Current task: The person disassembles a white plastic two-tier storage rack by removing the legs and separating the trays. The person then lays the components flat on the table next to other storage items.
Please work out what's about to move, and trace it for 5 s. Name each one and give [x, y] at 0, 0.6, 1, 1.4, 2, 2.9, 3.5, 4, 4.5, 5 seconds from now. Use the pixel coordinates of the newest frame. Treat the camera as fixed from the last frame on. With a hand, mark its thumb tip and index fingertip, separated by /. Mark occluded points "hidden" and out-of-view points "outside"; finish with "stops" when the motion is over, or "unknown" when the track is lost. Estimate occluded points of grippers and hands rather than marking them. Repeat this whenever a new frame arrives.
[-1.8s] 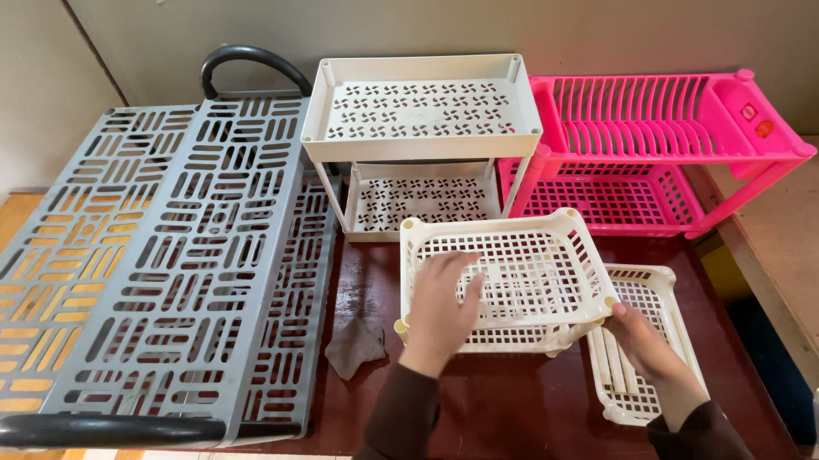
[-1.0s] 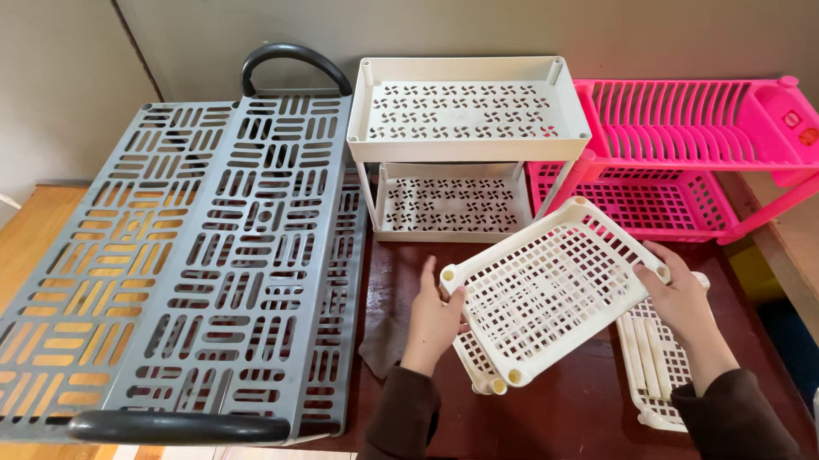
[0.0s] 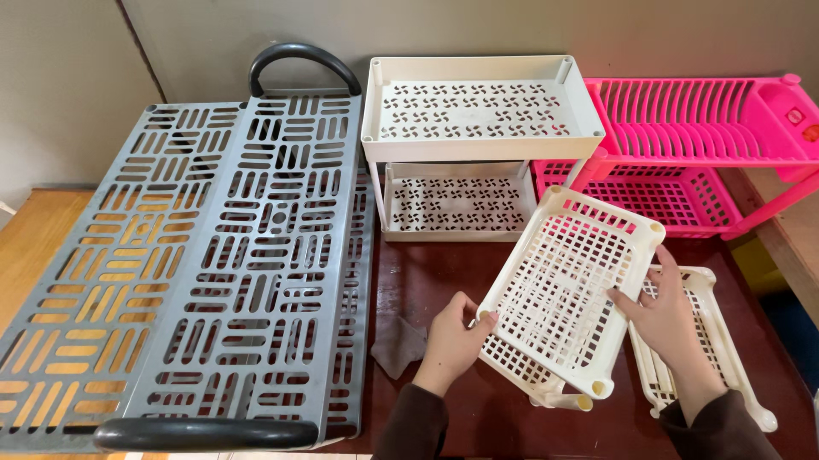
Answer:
white lattice plastic tray: [571, 289] [589, 286] [585, 288] [584, 287] [587, 283] [566, 290] [543, 265] [544, 261] [550, 257] [551, 261]
white lattice tray with legs: [550, 332] [567, 330] [560, 325] [561, 322] [561, 321] [537, 322] [522, 311] [525, 304] [531, 300] [535, 303]
white plastic rack leg: [567, 401] [611, 402] [637, 403] [643, 397] [641, 393] [623, 375] [610, 363] [617, 346] [628, 333] [633, 332]
left hand: [493, 316]/[475, 321] [517, 344]/[511, 331] [533, 365]/[535, 354] [541, 368]/[545, 362] [541, 362]/[536, 369] [525, 316]/[522, 304] [570, 319]/[527, 296] [444, 303]/[431, 304] [453, 291]/[465, 290] [465, 301]/[466, 308]
right hand: [614, 294]/[658, 250] [627, 304]/[660, 266] [625, 296]/[642, 260] [625, 291]/[638, 254] [626, 286]/[640, 247] [646, 276]/[641, 255] [618, 305]/[662, 260] [634, 294]/[654, 256] [637, 282]/[641, 245] [640, 277]/[648, 246]

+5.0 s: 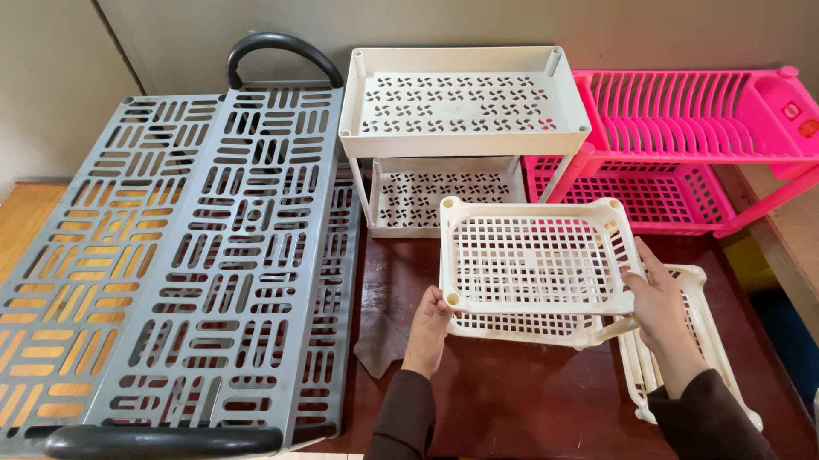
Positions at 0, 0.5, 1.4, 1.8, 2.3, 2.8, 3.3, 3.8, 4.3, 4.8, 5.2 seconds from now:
white lattice plastic tray: [535, 257] [543, 251] [564, 253] [589, 242] [524, 266] [404, 258] [388, 282] [387, 290] [385, 290] [402, 301] [410, 302]
white plastic rack leg: [612, 331] [614, 329] [630, 327] stops
small gray cloth: [380, 345] [380, 345] [380, 345] [380, 345] [380, 345] hidden hidden hidden hidden [417, 387] [421, 392]
left hand: [445, 298]/[448, 305] [449, 302]/[450, 310] [467, 286]/[466, 289] [490, 320]/[473, 286] [379, 291]/[409, 270] [375, 332]/[373, 308] [348, 354]/[347, 328] [360, 353]/[362, 335] [365, 357]/[351, 338] [397, 361]/[386, 351] [408, 361]/[403, 349]
right hand: [625, 273]/[634, 242] [629, 271]/[642, 243] [655, 279]/[670, 250] [681, 284]/[695, 251] [620, 266]/[623, 229] [533, 252]/[539, 247] [418, 371]/[415, 346] [427, 370]/[422, 361] [423, 383]/[409, 359] [425, 432]/[419, 406] [429, 435]/[425, 410]

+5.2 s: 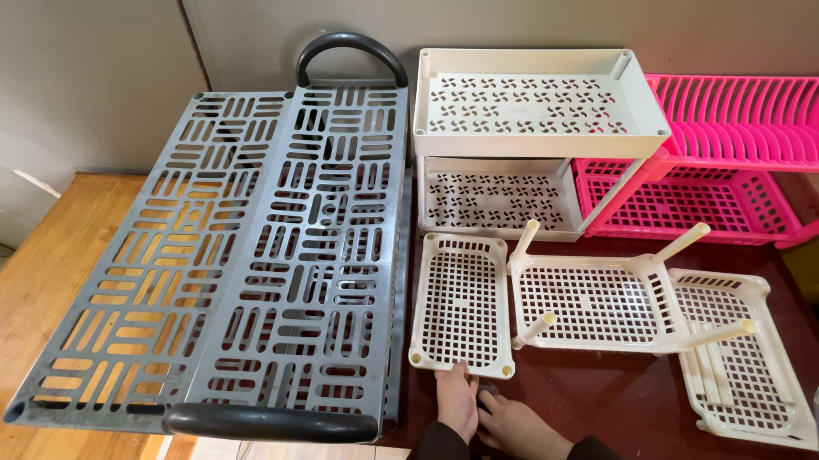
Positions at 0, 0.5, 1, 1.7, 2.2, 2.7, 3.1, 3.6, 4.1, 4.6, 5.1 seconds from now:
small gray cloth: [486, 395] [471, 401] [454, 407] stops
left hand: [461, 362]/[454, 350] [475, 365]/[456, 352] [469, 381]/[471, 373] [559, 326]/[560, 312] [553, 338]/[555, 322] [538, 335]/[541, 323] [550, 346]/[553, 315] [551, 335]/[531, 332] [531, 336]/[533, 332] [533, 343]/[534, 329] [543, 340]/[525, 330]
right hand: [483, 439]/[477, 413] [472, 434]/[469, 403] [502, 391]/[491, 374] [592, 354]/[585, 333] [573, 361]/[566, 340] [562, 359]/[553, 346] stops

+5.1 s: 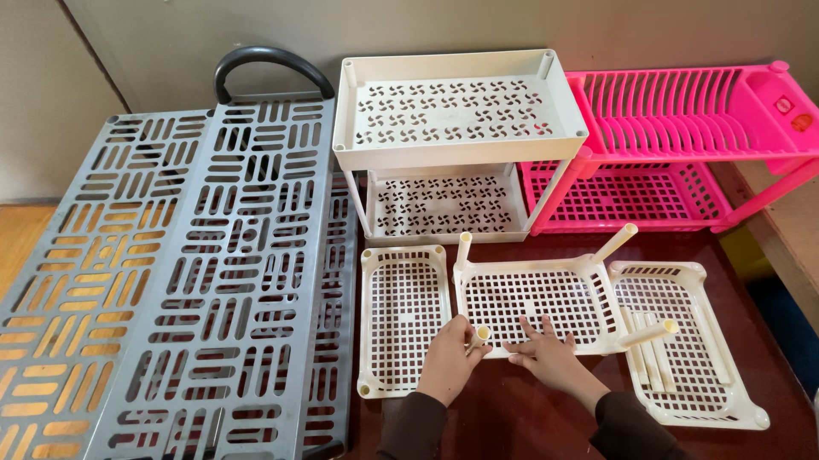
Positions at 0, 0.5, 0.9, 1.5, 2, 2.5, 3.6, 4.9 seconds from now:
white plastic rack leg: [479, 339] [480, 338] [478, 339] [481, 337] [472, 330] [536, 319] [690, 350] [697, 347]
left hand: [485, 347]/[467, 339] [489, 343]/[467, 340] [485, 349]/[471, 340] [484, 344]/[479, 339] [488, 324]/[480, 323] [543, 341]/[534, 328] [585, 384]/[581, 354] [592, 384]/[580, 353]

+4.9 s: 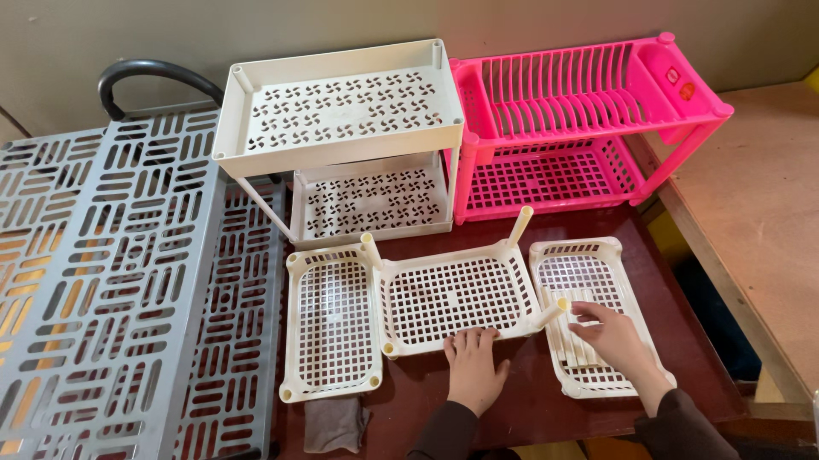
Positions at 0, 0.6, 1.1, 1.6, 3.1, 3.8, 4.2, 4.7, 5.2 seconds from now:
white plastic rack leg: [549, 314] [556, 309] [558, 309] [557, 308] [555, 307] [558, 307] [557, 305] [529, 280] [542, 300]
left hand: [506, 365]/[494, 335] [554, 326]/[556, 293] [554, 313]/[554, 307] [552, 316]/[556, 303] [560, 312]/[544, 306] [566, 315]/[546, 306] [560, 319]/[545, 308] [544, 283]/[524, 278] [560, 313]/[543, 309]
right hand: [571, 328]/[573, 309] [545, 336]/[550, 327] [538, 342]/[545, 329] [535, 342]/[542, 332] [539, 342]/[544, 333] [539, 343]/[544, 335] [533, 341]/[540, 332] [526, 339]/[538, 311] [556, 329]/[555, 313]

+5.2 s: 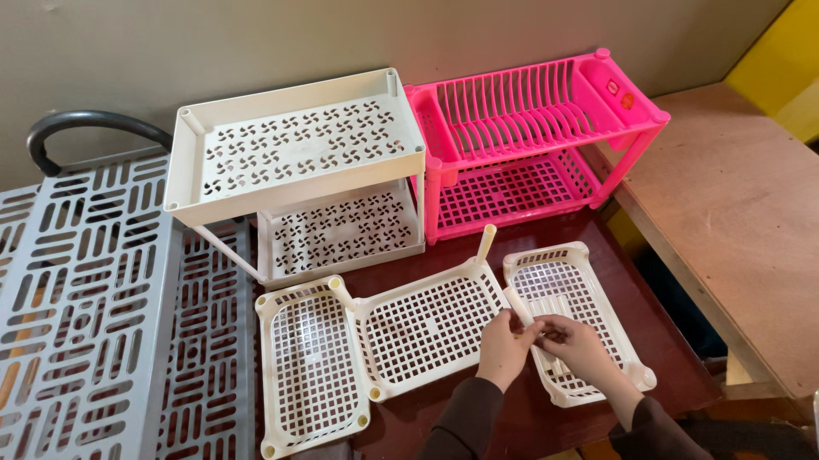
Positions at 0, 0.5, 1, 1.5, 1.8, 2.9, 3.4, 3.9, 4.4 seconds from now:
white plastic rack leg: [522, 313] [590, 332] [583, 327] stops
left hand: [541, 326]/[524, 323] [512, 359]/[500, 338] [502, 366]/[507, 355] [385, 315]/[344, 305] [357, 297]/[348, 273] [361, 294]/[345, 287] [363, 290]/[344, 292] stops
right hand: [538, 340]/[535, 323] [589, 345]/[598, 332] [573, 322]/[577, 310] [438, 367]/[431, 341] [413, 373]/[405, 335] stops

